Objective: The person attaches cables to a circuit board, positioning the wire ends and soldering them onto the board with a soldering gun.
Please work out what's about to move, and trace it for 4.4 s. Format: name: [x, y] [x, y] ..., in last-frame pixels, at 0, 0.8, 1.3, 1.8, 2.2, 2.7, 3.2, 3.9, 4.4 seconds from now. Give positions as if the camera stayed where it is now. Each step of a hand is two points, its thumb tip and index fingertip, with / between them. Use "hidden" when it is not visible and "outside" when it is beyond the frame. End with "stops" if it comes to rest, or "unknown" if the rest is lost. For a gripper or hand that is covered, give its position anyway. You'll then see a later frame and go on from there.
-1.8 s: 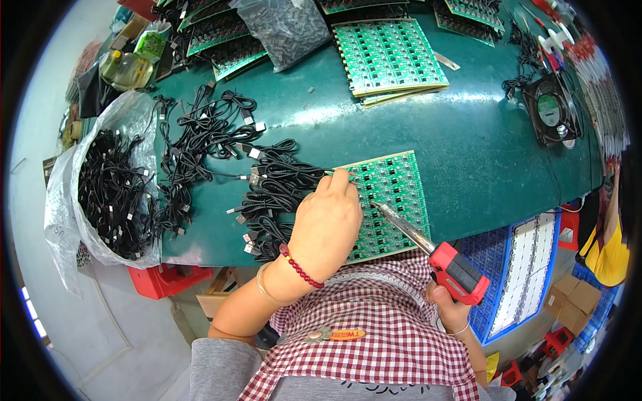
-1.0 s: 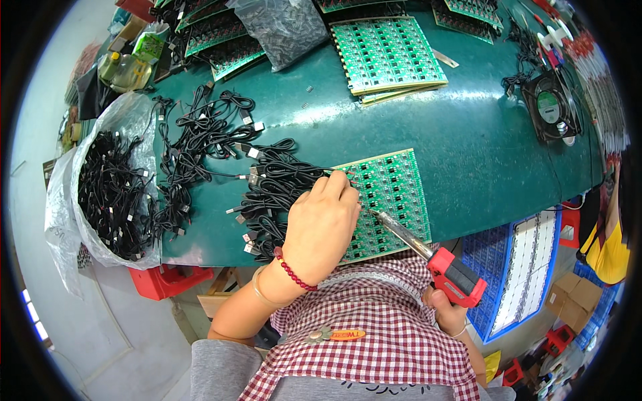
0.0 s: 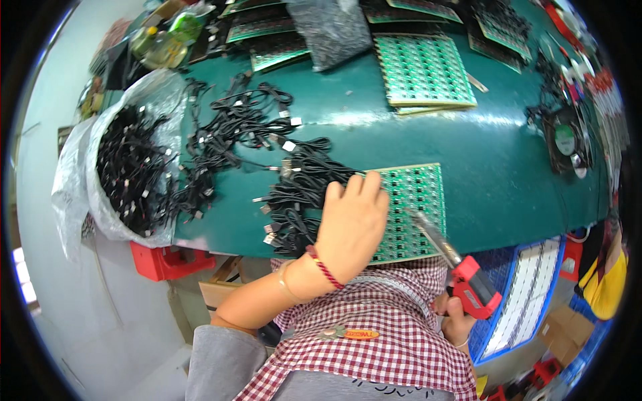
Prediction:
red soldering gun: [469, 284] [504, 268] [504, 242] [466, 229] [458, 232] [461, 222] [475, 239] [457, 285] [463, 286]
black USB cable: hidden [278, 101] [344, 252] [376, 278] [380, 265] [381, 267] [342, 230] [337, 220] [337, 221]
left hand: [379, 211]/[375, 202] [286, 106]/[279, 91] [356, 214]/[373, 205] [394, 260]/[387, 276] [397, 261]/[391, 254] [397, 260]/[393, 258] [377, 236]/[374, 236] [374, 220]/[372, 217] [374, 222]/[374, 216]
right hand: [448, 300]/[447, 292] [490, 283]/[482, 264] [467, 259]/[478, 232] [423, 257]/[427, 246] [417, 260]/[424, 249] [417, 261]/[419, 252] [439, 257]/[436, 254] [433, 305]/[438, 295] [436, 305]/[443, 293]

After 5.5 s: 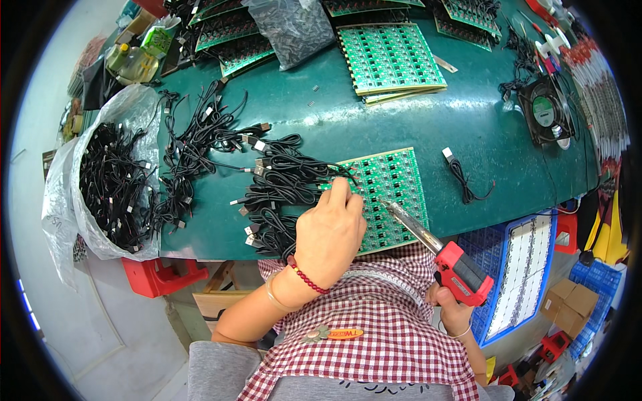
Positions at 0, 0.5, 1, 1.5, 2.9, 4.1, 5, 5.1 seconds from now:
red soldering gun: [457, 270] [452, 276] [444, 277] [449, 279] [531, 243] [444, 210] [430, 200] [431, 202]
black USB cable: [315, 218] [308, 218] [306, 218] hidden [323, 232] stops
black USB cable: [460, 177] [460, 177] [460, 177] [460, 177] [443, 259] [373, 259] stops
right hand: [433, 293]/[433, 292] [432, 296]/[431, 293] [422, 300]/[424, 287] [428, 297]/[428, 294] [500, 252]/[513, 228] [404, 244]/[408, 232] [397, 247]/[400, 227] [398, 241]/[399, 233]

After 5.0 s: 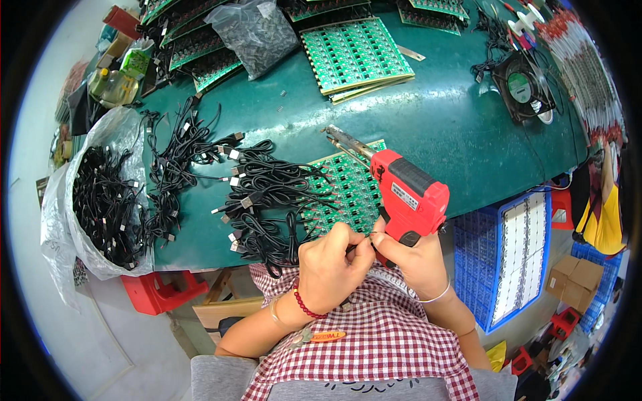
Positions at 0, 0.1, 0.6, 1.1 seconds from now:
red soldering gun: [405, 190] [406, 192] [412, 189] [415, 202]
right hand: [376, 240]/[378, 220] [377, 234]/[378, 226] [382, 231]/[386, 217] [374, 240]/[376, 232]

